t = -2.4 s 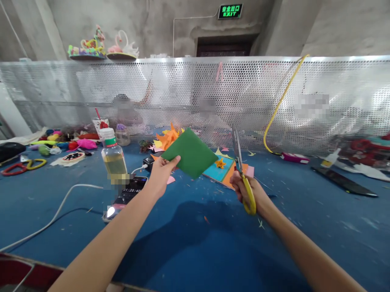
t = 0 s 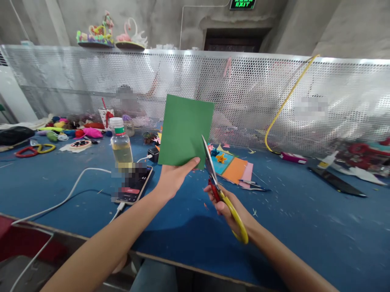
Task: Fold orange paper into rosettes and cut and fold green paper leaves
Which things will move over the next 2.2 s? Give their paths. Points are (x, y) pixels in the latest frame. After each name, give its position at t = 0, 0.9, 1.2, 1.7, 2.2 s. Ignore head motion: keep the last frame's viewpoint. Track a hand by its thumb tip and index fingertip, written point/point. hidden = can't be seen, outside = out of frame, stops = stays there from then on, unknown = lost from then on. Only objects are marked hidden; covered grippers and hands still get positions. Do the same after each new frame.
green paper sheet: (186, 131) (187, 133) (191, 131) (186, 135) (160, 124)
large scissors with red and yellow handles: (218, 188) (216, 189) (221, 185) (228, 178) (223, 180)
left hand: (199, 157)/(193, 155) (198, 156)/(193, 156) (181, 145)/(180, 142) (191, 157)/(190, 161) (180, 144)/(179, 149)
right hand: (216, 202)/(205, 193) (216, 203)/(206, 196) (223, 199)/(211, 192) (224, 191)/(216, 185) (227, 197)/(212, 186)

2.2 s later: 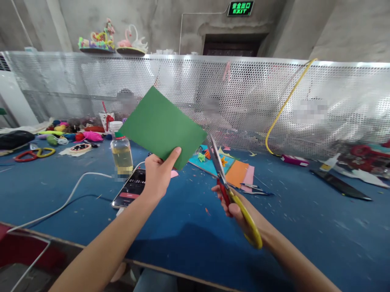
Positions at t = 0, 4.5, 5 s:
green paper sheet: (161, 128) (183, 170) (188, 172)
left hand: (181, 148)/(180, 154) (215, 204)/(211, 201) (216, 206)/(218, 207)

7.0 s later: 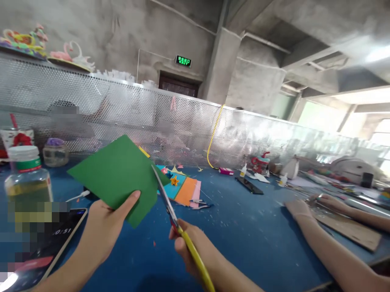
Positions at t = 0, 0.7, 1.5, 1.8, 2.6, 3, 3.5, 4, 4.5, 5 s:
green paper sheet: (119, 177) (111, 185) (119, 188) (121, 187) (123, 183) (123, 183) (124, 184) (123, 184) stops
large scissors with red and yellow handles: (175, 222) (167, 220) (169, 235) (171, 236) (171, 234) (173, 233) (174, 232) (174, 233) stops
left hand: (140, 191)/(138, 192) (136, 202)/(133, 201) (135, 208)/(138, 211) (134, 209)/(137, 213) (134, 204)/(136, 202) (130, 203)/(134, 195) (130, 201)/(136, 192) (128, 202)/(135, 191) (124, 204)/(131, 192) (123, 205)/(129, 195)
right hand: (176, 238)/(172, 244) (172, 248)/(160, 238) (177, 264)/(158, 249) (176, 260)/(159, 247) (175, 250)/(165, 245) unknown

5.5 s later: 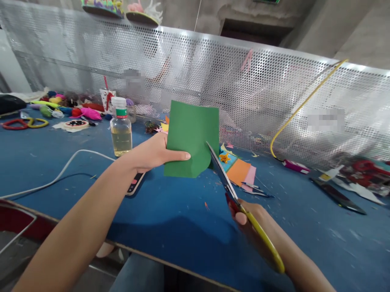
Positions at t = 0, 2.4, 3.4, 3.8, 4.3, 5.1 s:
green paper sheet: (193, 139) (220, 148) (215, 144) (214, 144) (214, 142) (206, 148)
left hand: (192, 156)/(196, 150) (213, 163)/(210, 167) (207, 158)/(209, 165) (205, 157)/(206, 162) (203, 156)/(201, 161) (197, 157)/(196, 161)
right hand: (239, 214)/(239, 222) (253, 226)/(219, 197) (251, 222)/(221, 205) (250, 219)/(223, 208) (248, 220)/(226, 213) (238, 220)/(232, 222)

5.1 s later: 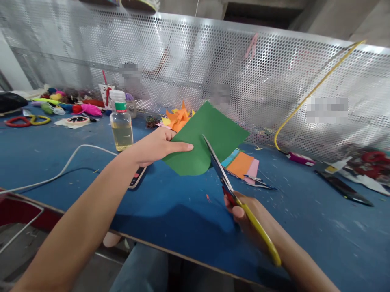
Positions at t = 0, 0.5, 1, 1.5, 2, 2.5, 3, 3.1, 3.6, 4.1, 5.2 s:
green paper sheet: (206, 140) (204, 140) (200, 144) (198, 147) (196, 151) (221, 130) (221, 136) (227, 139) (232, 145) (233, 149) (221, 152)
large scissors with red and yellow handles: (232, 195) (231, 195) (229, 197) (229, 199) (230, 200) (232, 196) (234, 193) (237, 193) (239, 193) (243, 196) (239, 194)
left hand: (196, 149)/(196, 153) (193, 149)/(190, 153) (188, 152)/(188, 155) (185, 154)/(185, 159) (183, 158)/(181, 162) (191, 130)/(191, 130) (210, 144)/(206, 142) (214, 149)/(211, 146) (218, 153)/(211, 152) (221, 153)/(215, 151) (209, 152)/(209, 144)
right hand: (239, 210)/(232, 213) (233, 208)/(231, 215) (230, 210)/(239, 218) (230, 212)/(242, 220) (229, 212)/(234, 217) unknown

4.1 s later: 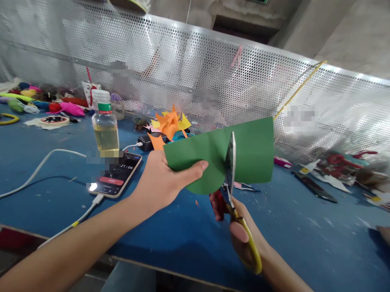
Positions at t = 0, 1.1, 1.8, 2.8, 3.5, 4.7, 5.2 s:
green paper sheet: (222, 157) (210, 160) (204, 162) (197, 158) (206, 148) (209, 159) (206, 158)
large scissors with red and yellow handles: (232, 204) (227, 202) (225, 204) (224, 203) (222, 206) (227, 206) (228, 206)
left hand: (210, 162)/(204, 160) (198, 161)/(198, 152) (189, 163)/(187, 155) (185, 163)/(188, 157) (205, 159)/(205, 162) (208, 170)/(205, 181) (210, 169)/(205, 173)
right hand: (245, 230)/(211, 203) (235, 224)/(221, 214) (233, 224)/(229, 221) (233, 225)/(228, 224) (234, 227)/(217, 225) (240, 236)/(207, 204) unknown

